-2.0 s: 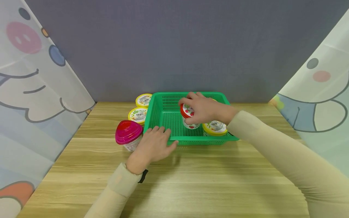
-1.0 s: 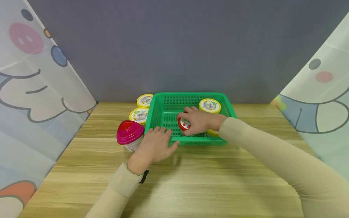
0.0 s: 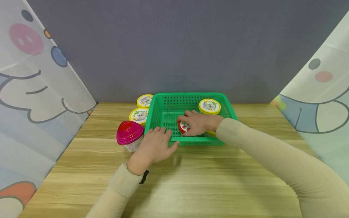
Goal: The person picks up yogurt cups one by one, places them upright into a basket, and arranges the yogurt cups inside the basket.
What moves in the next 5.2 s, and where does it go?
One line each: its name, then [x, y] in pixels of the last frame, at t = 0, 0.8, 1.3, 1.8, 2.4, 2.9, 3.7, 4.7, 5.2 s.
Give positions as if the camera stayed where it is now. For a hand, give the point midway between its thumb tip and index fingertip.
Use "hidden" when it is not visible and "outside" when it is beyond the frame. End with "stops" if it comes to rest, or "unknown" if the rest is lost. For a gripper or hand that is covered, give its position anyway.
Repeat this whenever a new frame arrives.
left hand: [172, 142] [172, 142] [173, 142] [172, 142] [172, 142] [172, 141] [172, 142] [163, 126] [147, 125]
right hand: [178, 130] [180, 123] [191, 124] [205, 132] [213, 140] [217, 143] stops

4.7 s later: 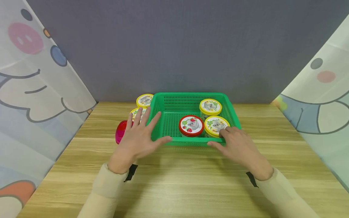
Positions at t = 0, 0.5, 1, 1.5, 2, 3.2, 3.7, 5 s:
yogurt cup with magenta domed lid: [125, 134] [125, 134] [125, 134] [131, 134] [131, 134] [129, 132] [127, 122] [148, 100]
left hand: [163, 126] [146, 125] [138, 128] [135, 131] [134, 131] [130, 129] [128, 119] [148, 96]

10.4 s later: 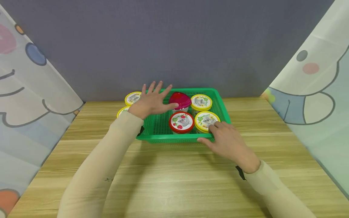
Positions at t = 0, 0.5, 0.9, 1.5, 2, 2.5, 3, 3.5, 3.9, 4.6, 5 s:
left hand: [174, 93] [159, 94] [147, 98] [132, 101] [130, 111] [133, 111] [131, 115] [131, 116] [133, 117] [126, 113] [123, 108]

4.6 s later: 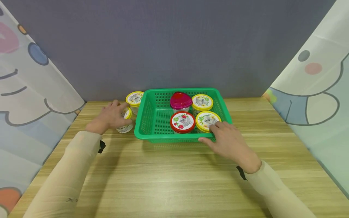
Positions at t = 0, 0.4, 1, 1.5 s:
yogurt cup with yellow-rimmed lid: [123, 119] [122, 113] [120, 106] [126, 99]
left hand: [127, 113] [124, 108] [123, 100] [129, 92]

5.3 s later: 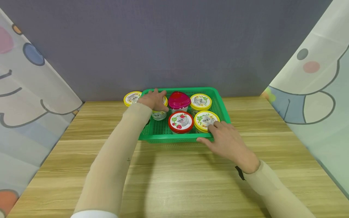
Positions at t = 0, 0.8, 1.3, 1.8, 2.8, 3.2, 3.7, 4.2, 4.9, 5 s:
left hand: [166, 101] [167, 101] [168, 103] [168, 103] [160, 93] unknown

